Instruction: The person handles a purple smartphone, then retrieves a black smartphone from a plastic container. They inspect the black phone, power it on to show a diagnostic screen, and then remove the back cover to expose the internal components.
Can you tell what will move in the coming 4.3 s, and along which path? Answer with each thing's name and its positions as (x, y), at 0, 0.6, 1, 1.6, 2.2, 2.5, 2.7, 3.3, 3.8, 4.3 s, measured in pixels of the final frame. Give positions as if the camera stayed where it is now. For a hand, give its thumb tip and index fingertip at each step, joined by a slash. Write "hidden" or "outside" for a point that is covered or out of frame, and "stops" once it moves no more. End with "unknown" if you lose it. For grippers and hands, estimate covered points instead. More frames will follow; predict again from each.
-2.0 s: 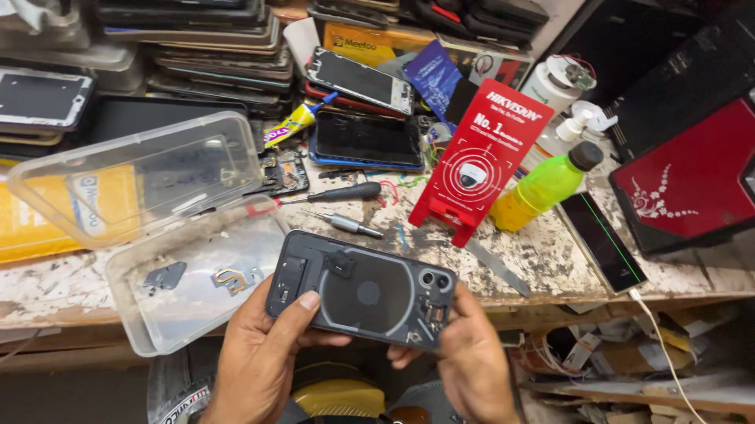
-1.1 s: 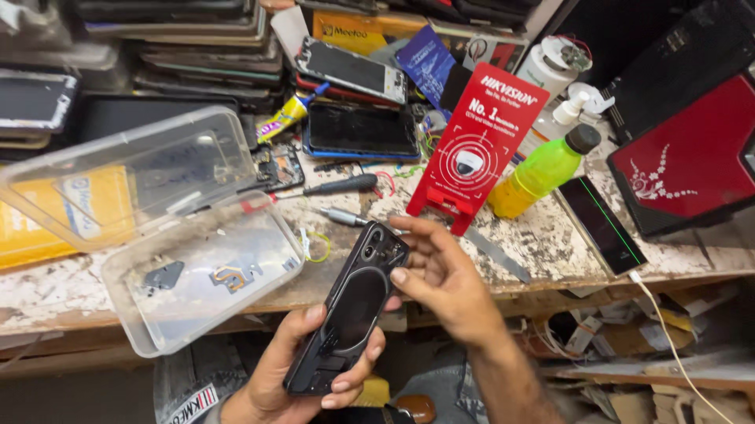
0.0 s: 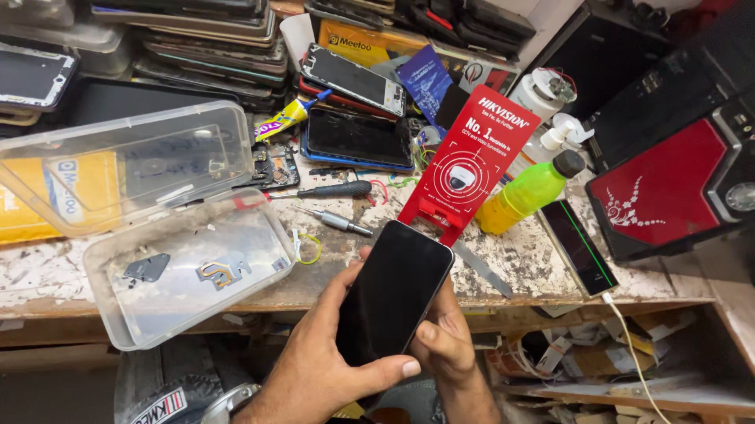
black smartphone with exposed back: (394, 297) (372, 301) (369, 283) (375, 266) (370, 262) (358, 255) (335, 255) (345, 252) (354, 252) (353, 251)
left hand: (408, 368)/(365, 260) (318, 272)/(382, 269) (314, 253)/(393, 262) (324, 234)/(387, 234) (320, 237)/(390, 245) (307, 231)/(384, 256) (285, 234)/(363, 252) (293, 229)/(375, 251) (301, 228)/(383, 250) (300, 228)/(381, 250)
right hand: (423, 328)/(406, 241) (424, 300)/(364, 238) (418, 269)/(361, 227) (422, 254)/(357, 216) (418, 254)/(367, 222) (409, 241)/(384, 204) (407, 224)/(402, 203) (407, 244)/(399, 231) (398, 266)/(403, 224) (391, 269)/(398, 227)

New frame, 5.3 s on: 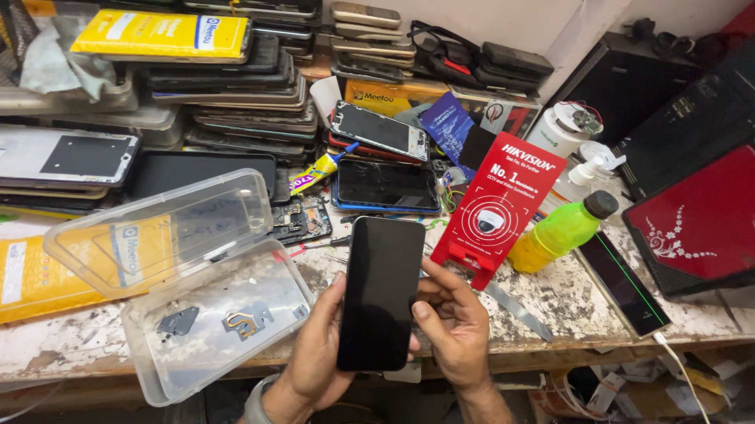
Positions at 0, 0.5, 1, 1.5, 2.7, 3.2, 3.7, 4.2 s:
black smartphone with exposed back: (381, 293) (378, 293) (376, 294) (377, 295) (385, 288) (391, 291) (382, 360) (376, 365)
clear plastic box with hinged lid: (190, 277) (190, 277) (190, 277) (190, 277) (190, 277) (190, 277) (191, 283) (240, 258)
left hand: (337, 279)/(402, 291) (335, 278)/(400, 289) (334, 279)/(401, 290) (334, 279)/(401, 289) (334, 272)/(398, 277) (338, 275)/(405, 283) (327, 348)/(341, 328) (304, 356)/(305, 336)
right hand: (419, 304)/(424, 259) (419, 308)/(420, 285) (417, 308)/(417, 285) (418, 308)/(416, 284) (427, 299)/(429, 278) (445, 291)/(440, 279) (328, 336)/(320, 299) (298, 341)/(310, 324)

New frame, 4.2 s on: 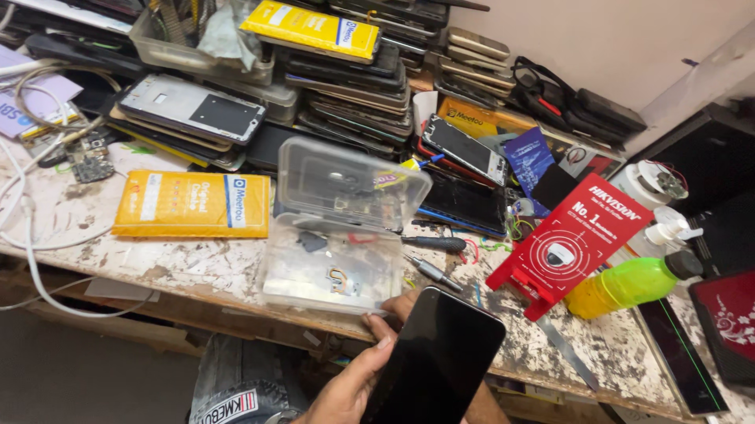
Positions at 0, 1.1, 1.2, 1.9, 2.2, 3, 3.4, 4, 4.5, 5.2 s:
black smartphone with exposed back: (434, 363) (477, 313) (477, 313) (475, 298) (472, 298) (501, 312) (521, 313) (495, 295) (480, 285) (454, 282)
clear plastic box with hinged lid: (340, 232) (335, 214) stops
left hand: (368, 336)/(375, 317) (435, 284)/(488, 318) (438, 282)/(487, 320) (435, 270)/(485, 298) (434, 269)/(484, 297) (444, 295)/(454, 332) (450, 293)/(463, 319) (444, 292)/(463, 299) (448, 261)/(491, 276) (424, 256)/(469, 270)
right hand: (368, 320)/(383, 307) (514, 320)/(507, 314) (516, 322)/(506, 315) (509, 327)/(525, 294) (513, 333)/(514, 305) (521, 343)/(541, 326) (524, 356)/(541, 338) unknown

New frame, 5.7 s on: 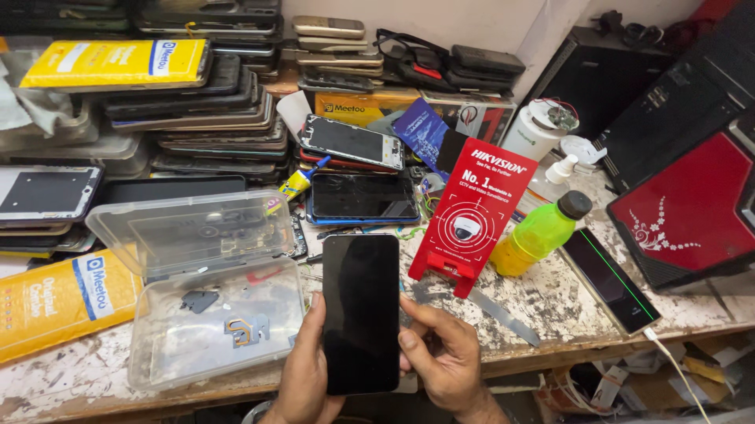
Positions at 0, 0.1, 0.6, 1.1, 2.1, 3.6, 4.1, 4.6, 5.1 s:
left hand: (318, 300)/(370, 289) (319, 298)/(373, 288) (316, 298)/(374, 292) (317, 299)/(376, 295) (319, 299)/(364, 286) (314, 296)/(356, 282) (309, 298)/(351, 287) (309, 296)/(348, 287) (313, 297)/(356, 288)

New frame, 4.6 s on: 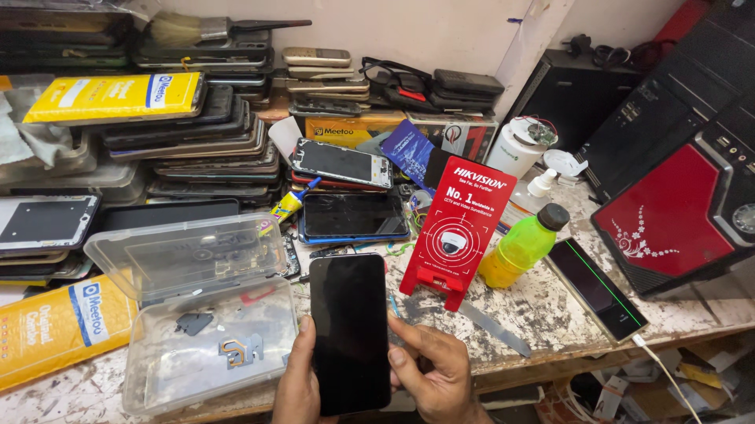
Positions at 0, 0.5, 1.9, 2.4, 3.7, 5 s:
left hand: (304, 315)/(343, 306) (308, 317)/(350, 307) (309, 318)/(372, 316) (309, 321)/(369, 314) (313, 332)/(367, 298) (290, 317)/(369, 299)
right hand: (394, 353)/(390, 317) (395, 352)/(392, 316) (398, 352)/(394, 319) (398, 351)/(394, 319) (345, 398)/(350, 366) (359, 393)/(363, 378)

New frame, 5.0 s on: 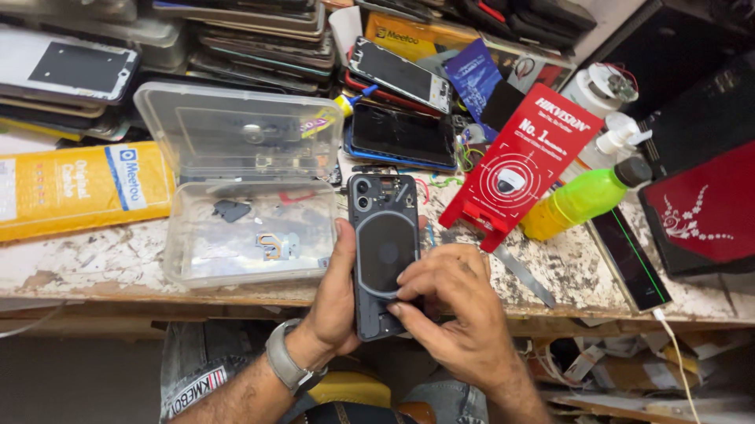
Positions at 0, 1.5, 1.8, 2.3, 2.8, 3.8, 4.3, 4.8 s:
black smartphone with exposed back: (386, 256) (399, 261) (399, 262) (405, 268) (409, 272) (416, 278) (418, 281) (404, 270)
left hand: (337, 220)/(420, 220) (352, 223)/(432, 252) (352, 225)/(432, 249) (360, 230)/(435, 256) (366, 235)/(438, 264) (387, 251)/(440, 267) (388, 251)/(438, 273) (360, 232)/(431, 254)
right hand: (398, 308)/(409, 294) (461, 273)/(458, 249) (451, 258)/(449, 228) (453, 257)/(457, 233) (450, 262)/(461, 241) (457, 243)/(467, 230) (455, 244)/(462, 229) (474, 241)/(474, 228)

